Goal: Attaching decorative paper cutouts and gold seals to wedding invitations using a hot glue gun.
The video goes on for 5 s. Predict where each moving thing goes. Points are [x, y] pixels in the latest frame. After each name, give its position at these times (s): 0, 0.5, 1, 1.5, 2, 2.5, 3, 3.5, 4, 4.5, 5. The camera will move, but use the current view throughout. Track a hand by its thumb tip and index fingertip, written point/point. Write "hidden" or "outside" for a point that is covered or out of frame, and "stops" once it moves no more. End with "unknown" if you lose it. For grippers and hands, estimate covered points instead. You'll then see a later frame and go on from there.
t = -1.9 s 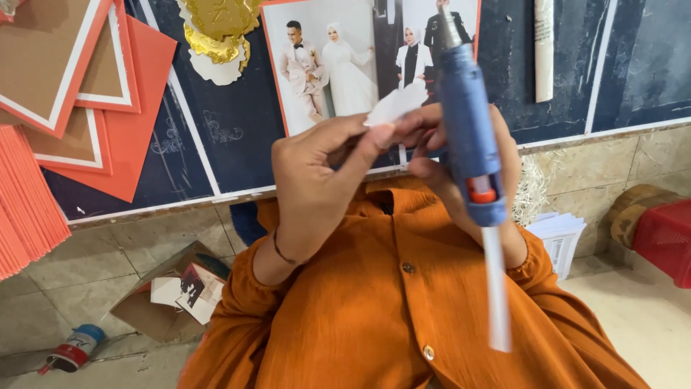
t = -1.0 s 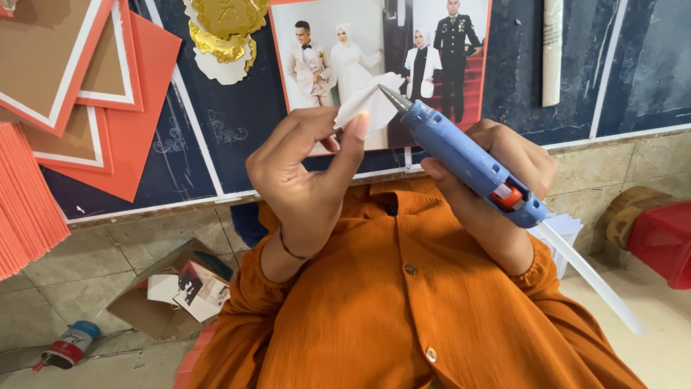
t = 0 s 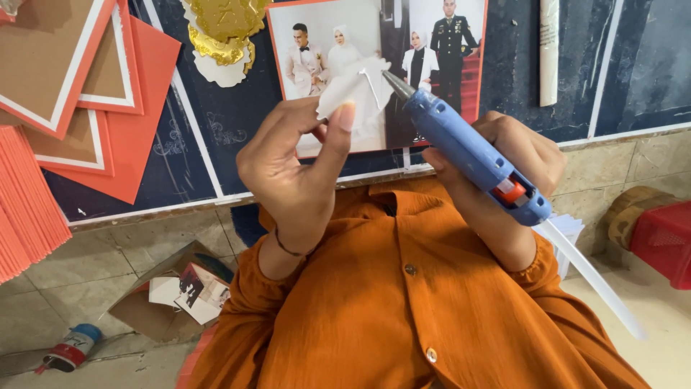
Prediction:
blue hot glue gun: [469, 151] [469, 149] [452, 157] [635, 41] [611, 46] stops
gold paper seal: [356, 91] [357, 92] [333, 80] [339, 57] [373, 67] [415, 45] [392, 67] [389, 80] [386, 82] stops
left hand: [345, 112]/[337, 114] [346, 114]/[339, 113] [323, 102]/[319, 112] [325, 87]/[331, 90] [362, 97]/[352, 108] [372, 117]/[371, 108] [355, 79]/[352, 82] [357, 83]/[354, 98] [356, 90]/[353, 103] stops
right hand: [427, 147]/[479, 164] [426, 144]/[478, 166] [419, 153]/[464, 167] [608, 81]/[650, 47] [367, 113]/[382, 97] [440, 54]/[444, 54] [417, 72]/[420, 77] [410, 78]/[421, 89] [407, 80]/[419, 93] [399, 82]/[417, 93] [397, 83]/[417, 95]

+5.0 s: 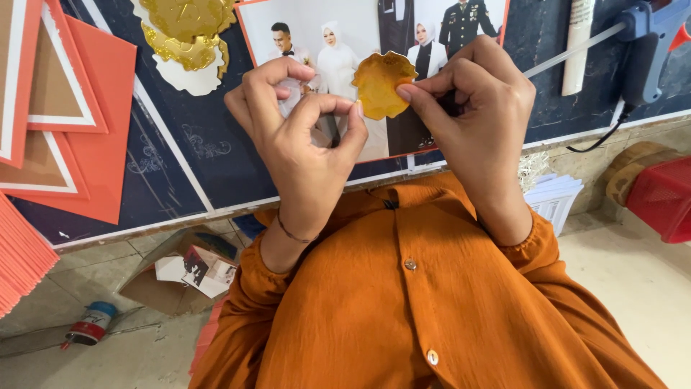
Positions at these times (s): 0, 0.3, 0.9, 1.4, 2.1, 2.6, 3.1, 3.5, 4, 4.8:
gold paper seal: [383, 85] [383, 85] [383, 83] [383, 83] [386, 86] [388, 94] [389, 102] [391, 109] [391, 109] [429, 123]
wedding photo invitation: [379, 77] [379, 77] [379, 77] [379, 77] [379, 77] [379, 77] [379, 77] [379, 77] [377, 88] [436, 95]
left hand: [347, 95]/[345, 114] [349, 94]/[345, 114] [349, 94]/[345, 114] [349, 95]/[345, 115] [353, 101]/[334, 125] [469, 71]/outside [479, 58]/outside [402, 84]/outside [375, 178]/[353, 46] [331, 154]/[300, 85]
right hand: [399, 78]/[422, 93] [400, 78]/[425, 96] [399, 77]/[426, 96] [400, 78]/[427, 97] [416, 62]/[383, 70] [491, 84]/[466, 78] [527, 78]/[516, 56] [465, 94]/[490, 48] [432, 217]/[409, 177] [554, 138]/[544, 135]

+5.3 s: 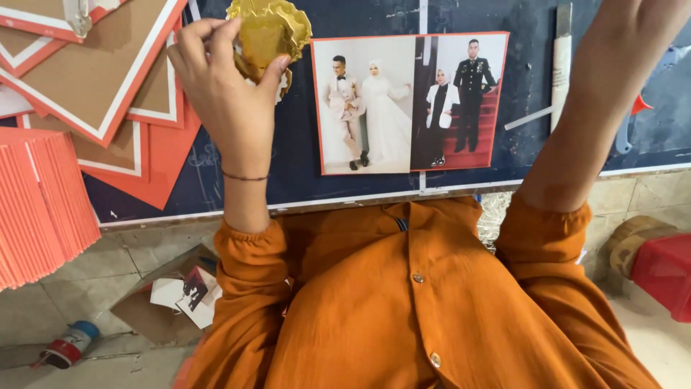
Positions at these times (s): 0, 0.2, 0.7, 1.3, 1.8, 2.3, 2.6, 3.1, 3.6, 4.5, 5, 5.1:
blue hot glue gun: [644, 78] [644, 78] [644, 78] [644, 78] [644, 78] [644, 78] [644, 78] [644, 78] [644, 78] [523, 161] [493, 163] [490, 163]
gold paper seal: [263, 43] [279, 50] [350, 129] [200, 140] [250, 175] [337, 141] [349, 131] [384, 103] [411, 110] [415, 126] [411, 128] [409, 126]
gold paper seal: hidden hidden hidden [339, 112] [185, 139] stops
gold paper seal: hidden hidden hidden hidden hidden hidden [317, 123] [278, 77] stops
left hand: [282, 53]/[236, 27] [264, 46]/[255, 43] [347, 107]/[333, 105] [162, 109]/[161, 111] [214, 156]/[212, 141] [292, 147]/[308, 114] [295, 140]/[295, 112] [301, 108]/[310, 95] [395, 131]/[394, 135] [401, 139]/[391, 149] stops

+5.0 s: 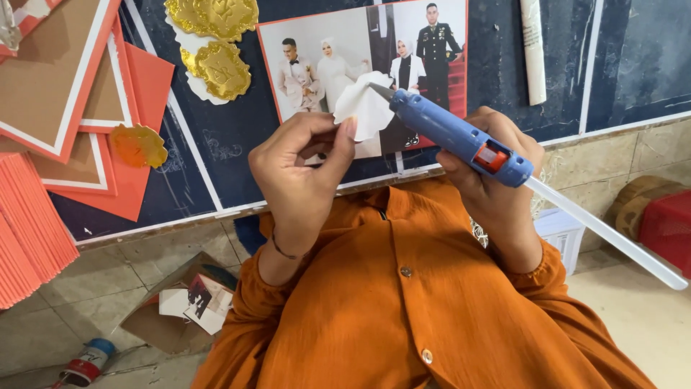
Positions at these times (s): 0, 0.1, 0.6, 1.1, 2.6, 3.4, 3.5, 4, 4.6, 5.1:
blue hot glue gun: [456, 134] [453, 134] [454, 143] [453, 128] [606, 35] stops
gold paper seal: [364, 106] [361, 104] [345, 94] [351, 98] [350, 91] [524, 18] [474, 30] [404, 69] [470, 51] [385, 89]
left hand: [351, 122]/[344, 135] [348, 122]/[341, 131] [331, 114]/[329, 120] [338, 119]/[330, 126] [359, 129]/[348, 128] [117, 106]/[100, 107] [176, 94]/[144, 81] [393, 117]/[392, 102] [132, 123]/[66, 108] [356, 102]/[348, 109]
right hand: [441, 156]/[457, 140] [440, 157]/[458, 144] [438, 164]/[462, 151] [439, 148]/[470, 149] [371, 116]/[376, 116] [561, 17]/[555, 27] [499, 36]/[500, 41] [433, 77]/[439, 77] [507, 62]/[505, 68] [407, 86]/[409, 96]

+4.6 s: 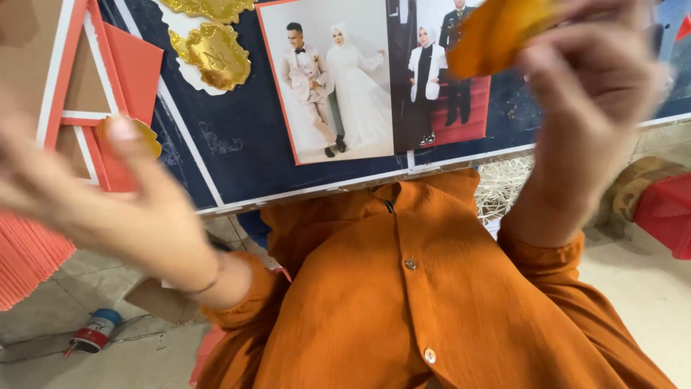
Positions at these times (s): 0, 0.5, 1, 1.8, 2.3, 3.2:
gold paper seal: [499, 32] [399, 76] [391, 82] stops
left hand: [112, 117]/[31, 104] [368, 94]/[358, 101] [363, 92]/[357, 106] stops
right hand: [541, 49]/[538, 54] [425, 75]/[425, 84] [411, 74]/[417, 87] [406, 75]/[425, 89] stops

